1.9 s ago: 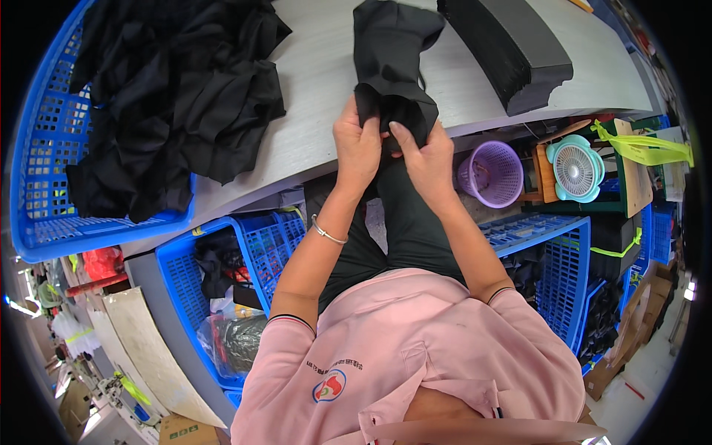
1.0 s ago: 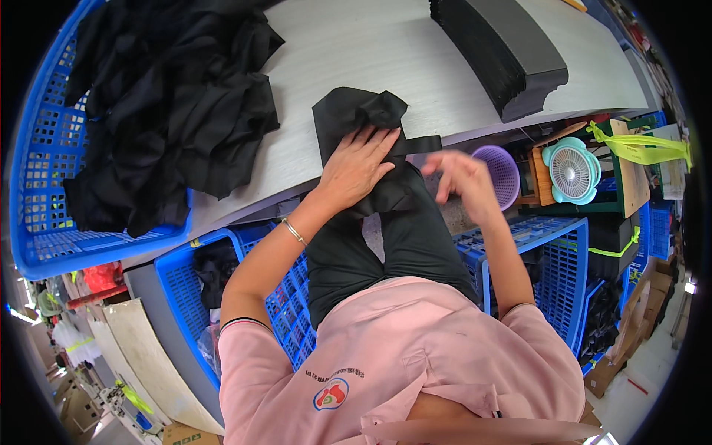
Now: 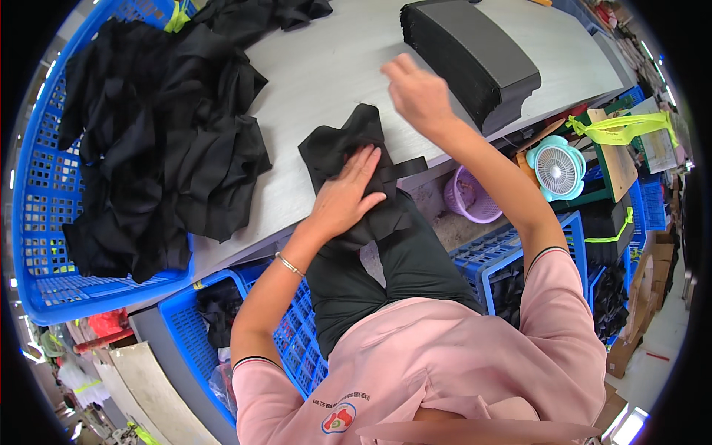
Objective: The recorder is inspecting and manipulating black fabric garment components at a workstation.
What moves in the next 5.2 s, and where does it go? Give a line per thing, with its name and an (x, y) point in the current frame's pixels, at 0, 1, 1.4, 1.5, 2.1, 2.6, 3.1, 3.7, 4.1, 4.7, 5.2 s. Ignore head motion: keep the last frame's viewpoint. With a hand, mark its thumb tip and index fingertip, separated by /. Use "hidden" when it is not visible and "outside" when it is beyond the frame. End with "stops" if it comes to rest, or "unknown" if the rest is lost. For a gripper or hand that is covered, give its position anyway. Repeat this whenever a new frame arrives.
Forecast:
black fabric sleeve with loop: (354, 167) (332, 129) (332, 129) (332, 129) (332, 129) (324, 112) (347, 126) (404, 145) (412, 153) (402, 164) (384, 147)
dark grey stiffener sheet: (481, 40) (438, 172) (438, 223) (430, 223) (414, 204) (393, 202) (391, 201) (411, 233) (425, 232) hidden hidden
left hand: (382, 192)/(377, 151) (425, 207)/(447, 207) (431, 222)/(462, 209) (439, 223)/(459, 215) (374, 210)/(369, 196) (319, 168)/(312, 160) (375, 187)/(391, 159) (397, 240)/(359, 201) (398, 227)/(406, 193) (404, 237)/(403, 206) (360, 232)/(349, 205)
right hand: (397, 82)/(396, 78) (440, 217)/(443, 213) (463, 258)/(461, 256) (463, 254)/(462, 257) (443, 239)/(438, 220) (420, 221)/(409, 209) (406, 212)/(397, 188) (427, 171)/(414, 160) (435, 174)/(422, 164) (421, 185)/(404, 174) (396, 181)/(388, 157)

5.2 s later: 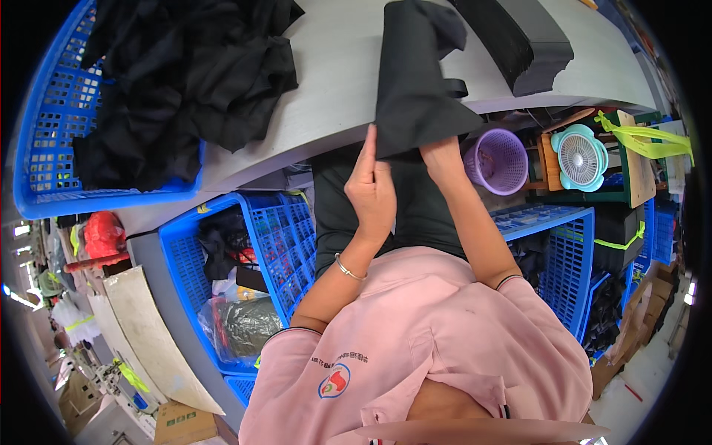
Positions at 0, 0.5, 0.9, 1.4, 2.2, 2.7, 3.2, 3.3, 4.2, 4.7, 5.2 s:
black fabric sleeve with loop: (414, 83) (420, 76) (415, 83) (414, 98) (408, 177) (498, 221) (543, 285) hidden hidden hidden hidden
black fabric sleeve with loop: (243, 93) (243, 93) (243, 93) (243, 93) hidden hidden hidden hidden (249, 65) (411, 108) (439, 134)
left hand: (379, 160)/(371, 130) (401, 156)/(407, 144) (419, 157)/(424, 149) (388, 165)/(373, 145) (391, 167)/(401, 159) (432, 181)/(444, 178) (400, 176)/(403, 166) (379, 161)/(380, 150) (234, 64)/(227, 58) (448, 175)/(452, 158) (439, 149)/(439, 146)
right hand: (423, 112)/(417, 92) (399, 142)/(398, 119) (392, 138)/(398, 123) (397, 166)/(400, 154) (468, 185)/(471, 167) (527, 242)/(525, 232) (564, 300)/(566, 305) (542, 270)/(546, 269) (398, 161)/(389, 150) (400, 101)/(392, 81) (424, 92)/(413, 114)

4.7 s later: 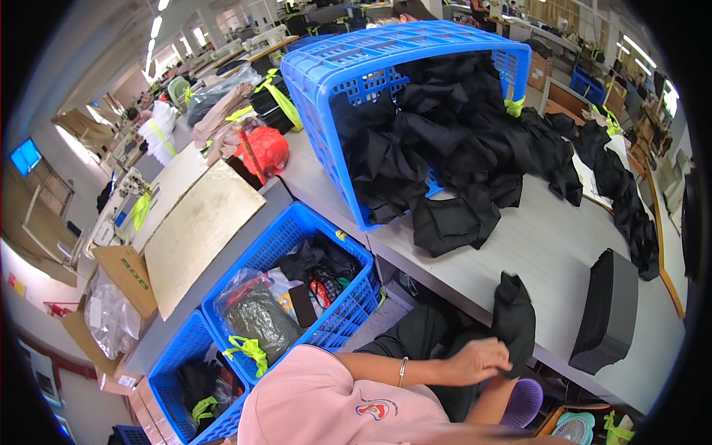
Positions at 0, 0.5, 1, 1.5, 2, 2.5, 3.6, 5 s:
black fabric sleeve with loop: (513, 323) (514, 348) (509, 325) (487, 346) (462, 367) (467, 388) (475, 344) (530, 280)
left hand: (495, 375)/(507, 367) (507, 356)/(508, 355) (506, 297)/(505, 298) (505, 288)/(503, 287) (483, 307)/(485, 318) (494, 374)/(503, 385) (457, 331)/(471, 336) (479, 294)/(485, 294)
right hand: (508, 312)/(516, 296) (529, 320)/(512, 326) (503, 321)/(506, 305) (489, 355)/(507, 342) (499, 358)/(494, 346) (413, 339)/(412, 344) (527, 324)/(517, 317) (566, 309)/(564, 305)

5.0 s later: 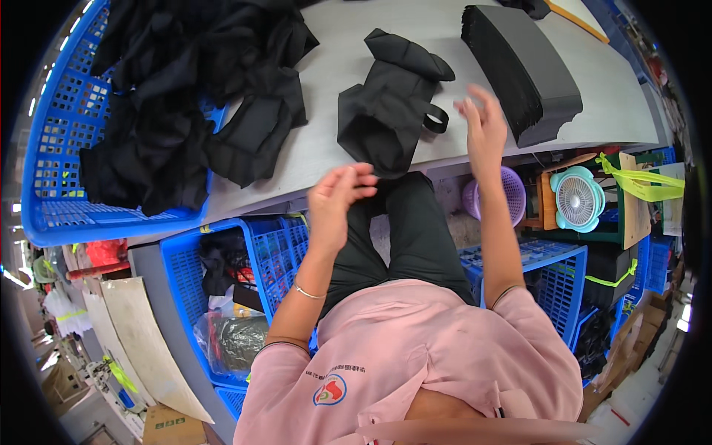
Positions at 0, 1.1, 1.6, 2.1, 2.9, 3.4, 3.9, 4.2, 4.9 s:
black fabric sleeve with loop: (394, 102) (398, 111) (393, 120) (392, 110) (383, 102) (384, 89) stops
dark grey stiffener sheet: (536, 60) (536, 60) (536, 60) (536, 60) (536, 60) (536, 57) (499, 122) (455, 213) (420, 210)
left hand: (349, 167)/(358, 158) (379, 119)/(395, 115) (379, 136)/(376, 126) (363, 133)/(354, 122) (371, 115)/(367, 107) (376, 102)/(355, 86) (420, 171)/(441, 166) (424, 195)/(463, 204) (429, 203)/(433, 189)
right hand: (468, 100)/(462, 96) (453, 127)/(434, 125) (414, 155)/(403, 144) (424, 134)/(423, 143) (429, 117)/(438, 117) (527, 81)/(540, 73) (485, 171)/(494, 171) (441, 257)/(445, 245) (431, 254)/(454, 220)

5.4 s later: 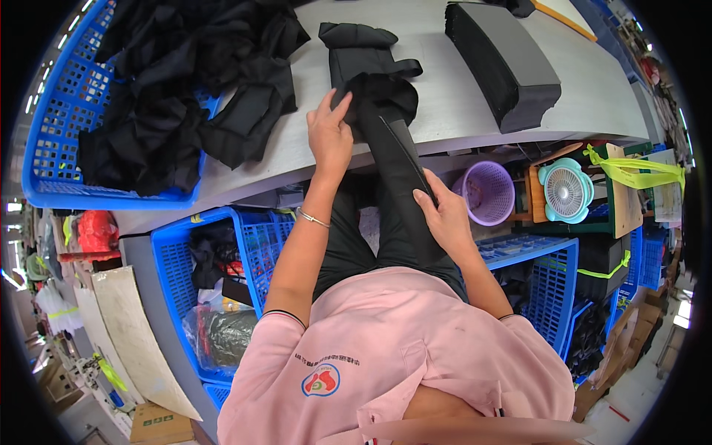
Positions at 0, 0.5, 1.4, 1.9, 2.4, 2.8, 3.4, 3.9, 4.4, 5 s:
black fabric sleeve with loop: (367, 71) (393, 105) (412, 119) (411, 121) (387, 118) (377, 106) (398, 107) (396, 107) (380, 103) (371, 158)
dark grey stiffener sheet: (405, 178) (414, 190) (417, 189) (410, 192) hidden hidden hidden hidden hidden hidden
left hand: (345, 125)/(353, 98) (400, 186)/(421, 160) (390, 188)/(397, 151) (393, 201)/(386, 155) (350, 184)/(351, 165) (376, 176)/(385, 182) (395, 177)/(402, 174) (366, 174)/(359, 176) (426, 158)/(433, 154) (350, 151)/(353, 144)
right hand: (419, 192)/(421, 168) (400, 150)/(404, 134) (433, 131)/(416, 124) (430, 132)/(411, 124) (390, 157)/(385, 151) (374, 168)/(370, 155) (371, 155)/(374, 138) (371, 156)/(378, 149) (365, 162)/(365, 141) (360, 225)/(358, 213)

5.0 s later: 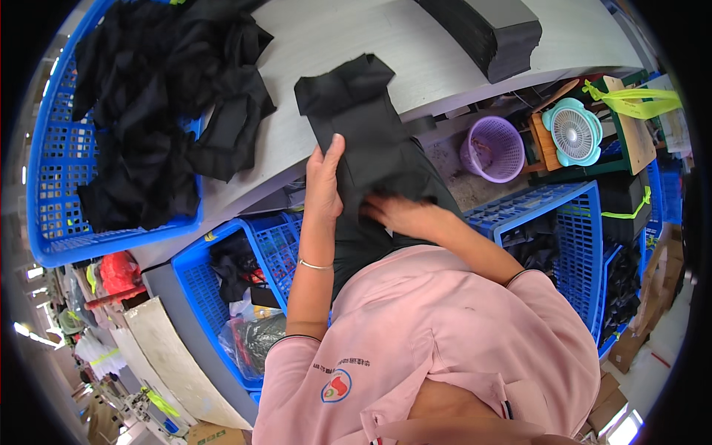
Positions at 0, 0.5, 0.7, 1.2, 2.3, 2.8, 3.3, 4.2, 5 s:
black fabric sleeve with loop: (365, 139) (396, 177) (391, 196) (371, 198) (538, 274) hidden hidden hidden hidden
black fabric sleeve with loop: (229, 131) (229, 131) (229, 131) (229, 131) (229, 131) (229, 131) (281, 106) (350, 84) (428, 164)
left hand: (337, 137)/(340, 129) (360, 173)/(372, 163) (366, 180)/(382, 172) (385, 214)/(385, 193) (382, 193)/(382, 183) (234, 167)/(224, 147) (257, 134)/(260, 125) (366, 123)/(368, 117) (362, 132)/(367, 132)
right hand: (365, 209)/(362, 197) (440, 168)/(431, 155) (433, 186)/(418, 180) (443, 200)/(449, 181) (542, 294)/(552, 293) (450, 192)/(446, 174) (398, 189)/(386, 171) (363, 135)/(358, 125) (389, 156)/(375, 127)

